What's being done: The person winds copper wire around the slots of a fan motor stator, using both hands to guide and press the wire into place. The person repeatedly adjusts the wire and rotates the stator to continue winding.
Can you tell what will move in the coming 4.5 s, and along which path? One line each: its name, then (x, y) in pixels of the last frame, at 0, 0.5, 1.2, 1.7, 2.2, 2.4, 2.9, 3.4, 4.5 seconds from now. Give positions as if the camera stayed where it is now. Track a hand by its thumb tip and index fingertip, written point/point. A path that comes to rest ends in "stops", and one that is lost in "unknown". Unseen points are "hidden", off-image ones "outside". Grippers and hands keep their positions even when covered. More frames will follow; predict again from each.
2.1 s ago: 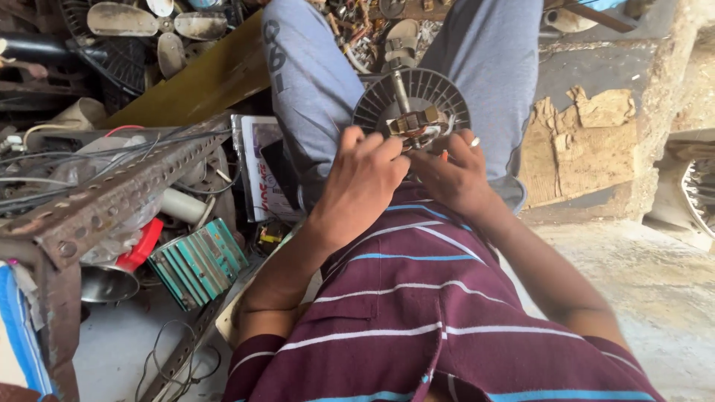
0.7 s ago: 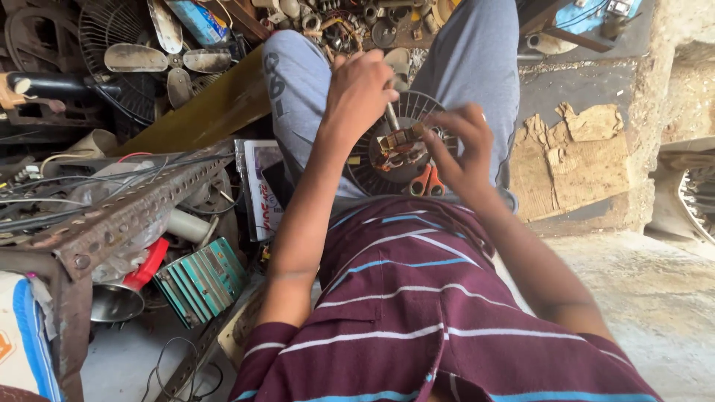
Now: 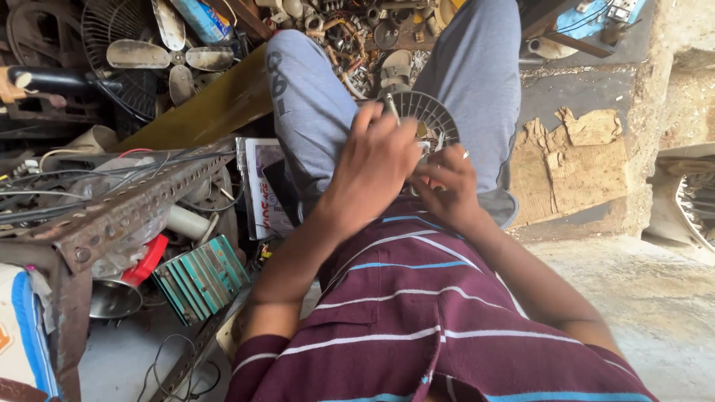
fan motor stator with shaft: (418, 141) (408, 148) (411, 138) (404, 139) (405, 134) (400, 142) (403, 136) (396, 130) (407, 159)
thin copper wire: (421, 161) (403, 134) (407, 147) (400, 121) (410, 153) (411, 159) (405, 146) (393, 120) (427, 131)
left hand: (408, 150)/(402, 158) (390, 136)/(380, 141) (416, 109)/(406, 109) (378, 94)/(367, 97) (400, 177)/(396, 183) (410, 185)/(399, 193) (419, 98)/(408, 96) (378, 148)/(373, 151) (406, 115)/(394, 108)
right hand: (412, 178)/(413, 168) (415, 102)/(405, 124) (416, 161)/(417, 158) (423, 96)/(408, 116) (412, 181)/(409, 168) (409, 184)/(407, 167) (415, 156)/(421, 149) (418, 97)/(403, 122) (446, 136)/(437, 136)

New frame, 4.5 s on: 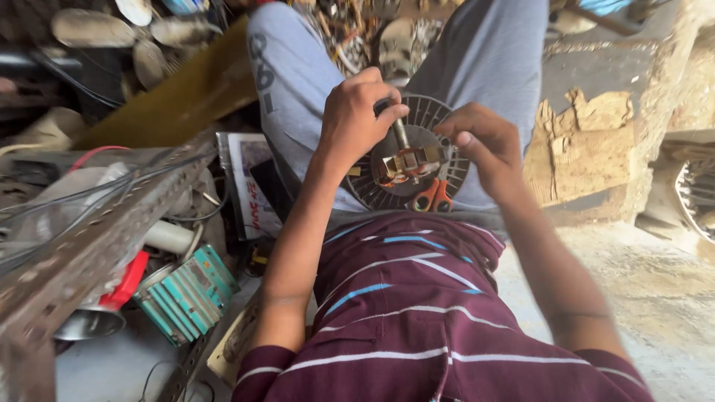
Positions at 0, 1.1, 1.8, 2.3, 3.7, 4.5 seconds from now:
fan motor stator with shaft: (408, 163) (390, 140) (413, 156) (419, 158) (417, 164) (424, 157)
thin copper wire: (430, 132) (384, 136) (408, 147) (424, 176) (433, 146) (430, 174)
left hand: (406, 110)/(393, 103) (394, 90)/(380, 89) (402, 193)/(393, 187) (417, 204)/(417, 204) (421, 112)/(407, 112) (423, 194)/(424, 194)
right hand: (454, 142)/(442, 138) (413, 116)/(404, 141) (435, 117)/(422, 140) (426, 188)/(426, 178) (444, 157)/(443, 151) (426, 189)/(428, 179)

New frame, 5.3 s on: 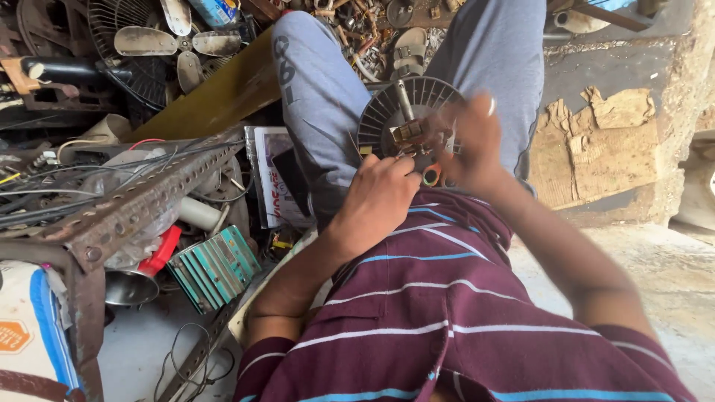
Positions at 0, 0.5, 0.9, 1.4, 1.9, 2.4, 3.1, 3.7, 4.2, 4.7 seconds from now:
thin copper wire: (420, 147) (416, 156) (416, 146) (410, 135) (414, 145) (408, 131) (414, 150) (420, 112) (419, 121) (420, 122)
left hand: (411, 182)/(410, 186) (429, 120)/(419, 124) (414, 95)/(405, 92) (407, 174)/(401, 169) (426, 112)/(418, 113) (399, 145)/(387, 146) (421, 86)/(410, 87) (424, 105)/(412, 96) (416, 131)/(404, 113) (426, 136)/(405, 88)
right hand: (425, 133)/(421, 129) (417, 163)/(425, 156) (426, 145)/(432, 144) (423, 101)/(420, 107) (420, 159)/(424, 154) (421, 101)/(414, 122) (422, 154)/(427, 153) (424, 114)/(429, 111) (425, 99)/(425, 103) (419, 100)/(419, 102)

